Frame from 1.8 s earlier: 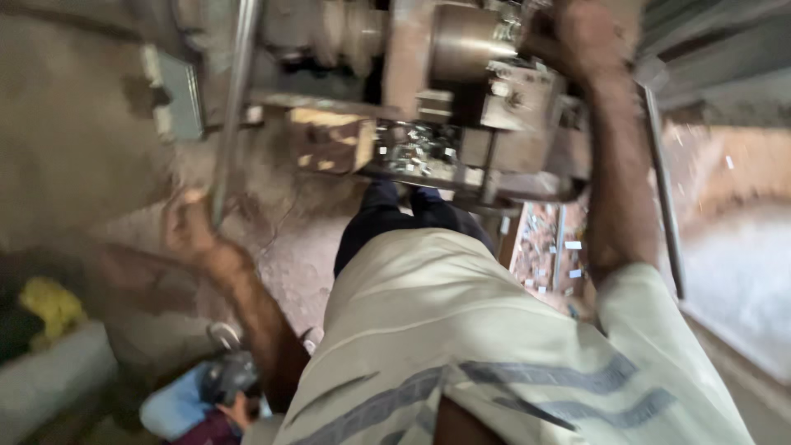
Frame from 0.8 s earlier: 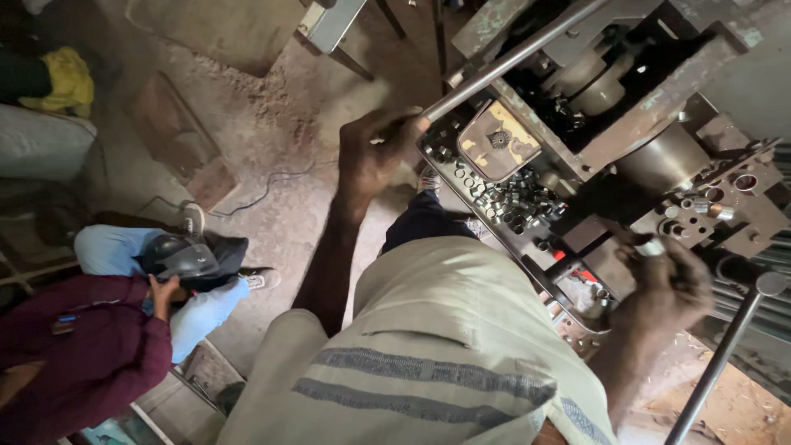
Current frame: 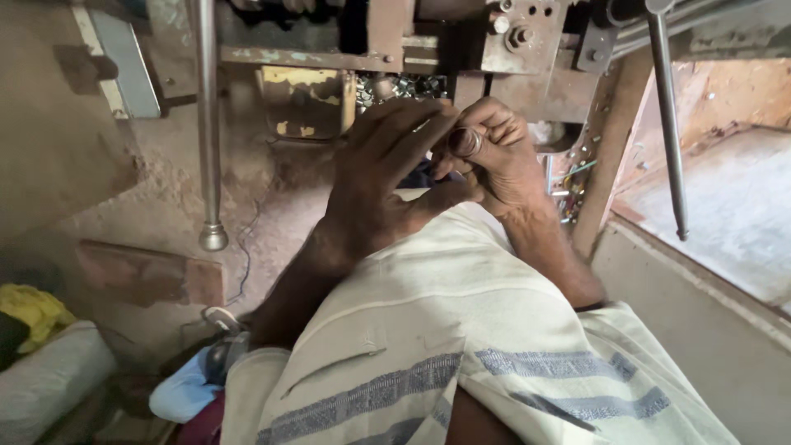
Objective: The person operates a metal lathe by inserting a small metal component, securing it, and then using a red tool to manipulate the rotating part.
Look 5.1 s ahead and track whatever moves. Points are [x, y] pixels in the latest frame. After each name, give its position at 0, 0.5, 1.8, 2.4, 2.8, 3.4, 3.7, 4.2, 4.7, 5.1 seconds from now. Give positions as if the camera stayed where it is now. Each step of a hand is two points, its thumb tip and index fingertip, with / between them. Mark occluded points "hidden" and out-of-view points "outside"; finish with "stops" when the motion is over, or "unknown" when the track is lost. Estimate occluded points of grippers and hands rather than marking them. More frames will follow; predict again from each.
small shiny metal ring: [465, 141] [428, 128] [425, 122] [456, 102] [438, 96] [444, 94] [460, 106] [451, 98] [441, 102] [442, 104]
red plastic cylindrical tool: hidden hidden [558, 151] [516, 135] [495, 116] [494, 115] [473, 118] [504, 102] [482, 120] [486, 120]
left hand: [475, 202]/[447, 119] [441, 161]/[424, 125] [417, 140]/[420, 104] [443, 114]/[453, 77] [430, 112]/[441, 80] [434, 113]/[450, 70] [459, 132]/[462, 82] [456, 124]/[459, 79] [448, 126]/[448, 80] [448, 128]/[445, 86]
right hand: [463, 137]/[464, 133] [523, 128]/[514, 137] [545, 155]/[543, 156] [513, 163]/[542, 120] [488, 143]/[514, 106] [486, 137]/[508, 103] [465, 141]/[480, 108] [500, 130]/[501, 95] [485, 146]/[499, 110] [483, 142]/[498, 108]

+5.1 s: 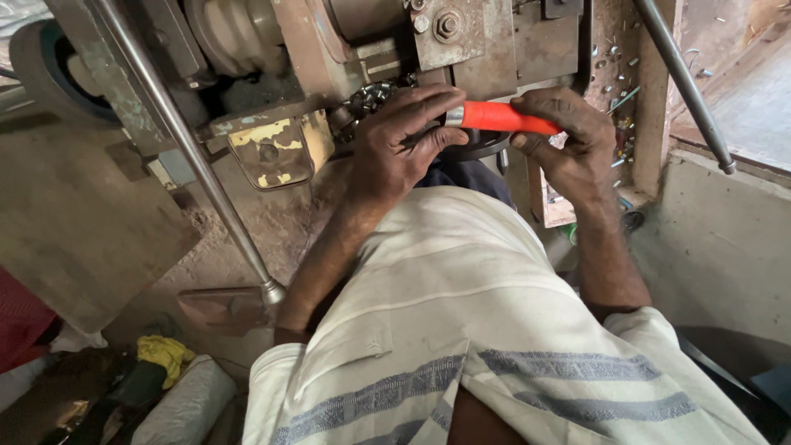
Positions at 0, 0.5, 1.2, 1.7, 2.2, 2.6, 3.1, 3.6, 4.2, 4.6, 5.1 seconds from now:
small shiny metal ring: [455, 115] [452, 123] [493, 153] [494, 162] [468, 149] [463, 146] [401, 157] hidden hidden hidden hidden
small shiny metal ring: hidden hidden hidden hidden hidden hidden hidden hidden [532, 94] [482, 131] [445, 139]
red plastic cylindrical tool: [510, 119] [510, 126] [484, 150] [484, 157] [557, 121] [543, 127] outside [554, 34] [543, 108] [538, 134] [531, 120]
left hand: [464, 139]/[456, 96] [461, 145]/[457, 112] [497, 178]/[490, 109] [500, 182]/[479, 104] [488, 170]/[479, 124] [477, 164]/[472, 121] [419, 170]/[405, 143] [413, 128]/[392, 98] [447, 163]/[442, 129] [473, 166]/[456, 106] [448, 162]/[445, 123]
right hand: [509, 143]/[521, 105] [510, 147]/[515, 110] [466, 155]/[470, 129] [466, 157]/[467, 130] [541, 140]/[531, 125] [525, 131]/[505, 126] outside outside [565, 98]/[533, 102] [481, 157]/[498, 140] [496, 137]/[510, 109]

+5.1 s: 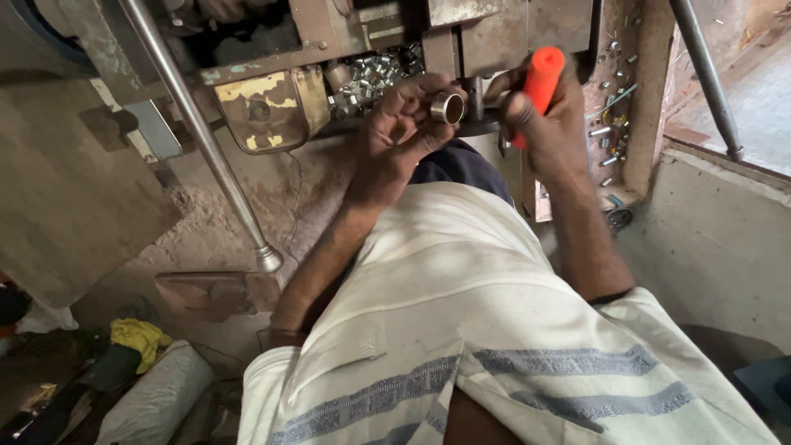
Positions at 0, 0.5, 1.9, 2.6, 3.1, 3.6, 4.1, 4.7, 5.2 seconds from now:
small shiny metal ring: [449, 108] [453, 112] [456, 118] [456, 125] [461, 133] [459, 134] [457, 144] [431, 134] hidden
red plastic cylindrical tool: [536, 94] [526, 106] [505, 111] [504, 117] [508, 124] [492, 128] [498, 135] [550, 118] [558, 105]
left hand: [450, 132]/[450, 90] [442, 134]/[452, 93] [438, 120]/[463, 100] [445, 126]/[465, 108] [470, 164]/[465, 103] [469, 159]/[464, 131] [465, 167]/[461, 138] [438, 150]/[432, 128] [400, 129]/[396, 111]
right hand: [500, 111]/[515, 83] [519, 139]/[545, 95] [492, 140]/[495, 115] [498, 145]/[496, 118] [477, 159]/[491, 119] [472, 155]/[478, 120] [476, 164]/[474, 129] [514, 150]/[522, 129] [544, 100]/[535, 101]

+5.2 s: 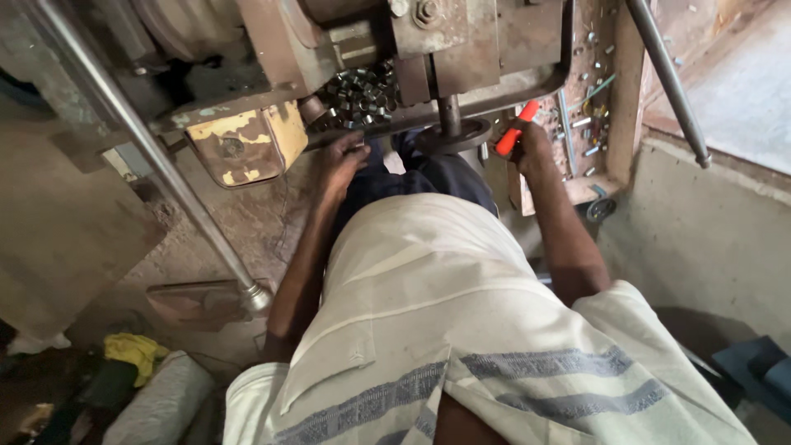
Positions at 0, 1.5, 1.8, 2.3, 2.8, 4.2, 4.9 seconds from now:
red plastic cylindrical tool: [517, 129] [491, 71] stops
left hand: [372, 145]/[368, 127] [286, 299]/[293, 305] [281, 264]/[292, 272] [126, 321]/[136, 323] [133, 326]/[141, 318] [413, 205]/[387, 184] [476, 227]/[457, 214]
right hand: [513, 110]/[506, 111] [504, 187]/[496, 208] [496, 180]/[488, 205] outside/[638, 2] [601, 49]/[578, 39] [340, 213]/[348, 197] [358, 181]/[364, 154]

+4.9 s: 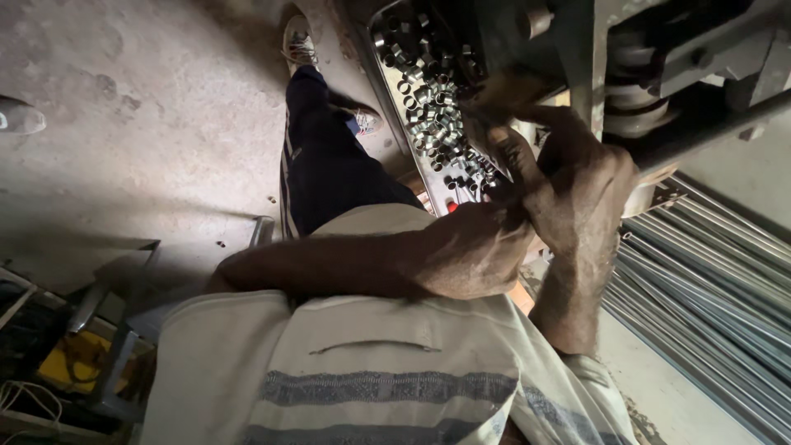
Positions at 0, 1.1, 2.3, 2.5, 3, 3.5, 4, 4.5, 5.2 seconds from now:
left hand: [489, 254]/[490, 231] [543, 297]/[561, 284] [553, 316]/[554, 302] [550, 311]/[563, 301] [549, 302]/[576, 308] [562, 304]/[577, 298] [572, 305]/[572, 289] [568, 303]/[578, 295] [568, 302]/[585, 294]
right hand: [508, 127]/[531, 109] [536, 176]/[568, 153] [569, 200]/[596, 184] [572, 201]/[600, 186] [574, 194]/[606, 183] [579, 195]/[609, 184] [590, 196]/[618, 187] [592, 196]/[624, 182] [598, 189]/[627, 178]

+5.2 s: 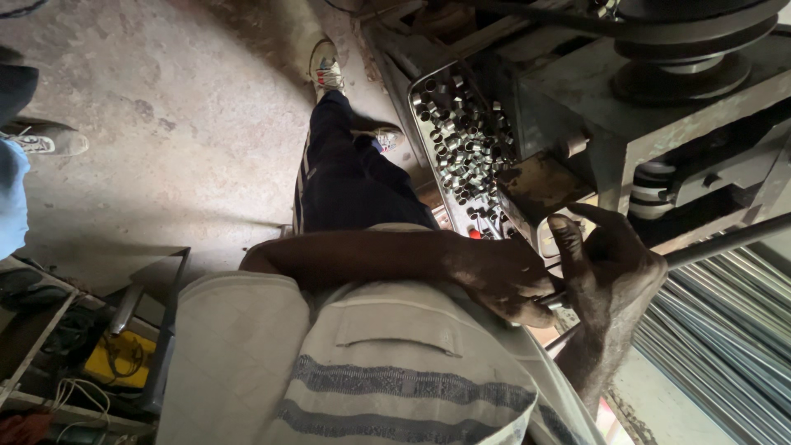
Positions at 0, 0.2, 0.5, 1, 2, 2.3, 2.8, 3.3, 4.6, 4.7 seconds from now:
long steel lever with knob end: [726, 241] [726, 241] [726, 241] [726, 241] [726, 241] [726, 241] [598, 27] outside outside outside
left hand: [530, 322]/[545, 315] [530, 319]/[536, 314] [534, 321]/[535, 315] [547, 316]/[534, 303] [551, 302]/[545, 281] [553, 347]/[562, 300] [379, 155]/[365, 114] outside outside outside
right hand: [555, 217]/[578, 209] [554, 215]/[576, 207] [552, 212]/[576, 206] [556, 208]/[580, 201] [612, 221]/[630, 219] [489, 325]/[513, 225] [564, 274]/[565, 274] [499, 226]/[495, 215] [488, 181]/[469, 183] [474, 180]/[457, 185]

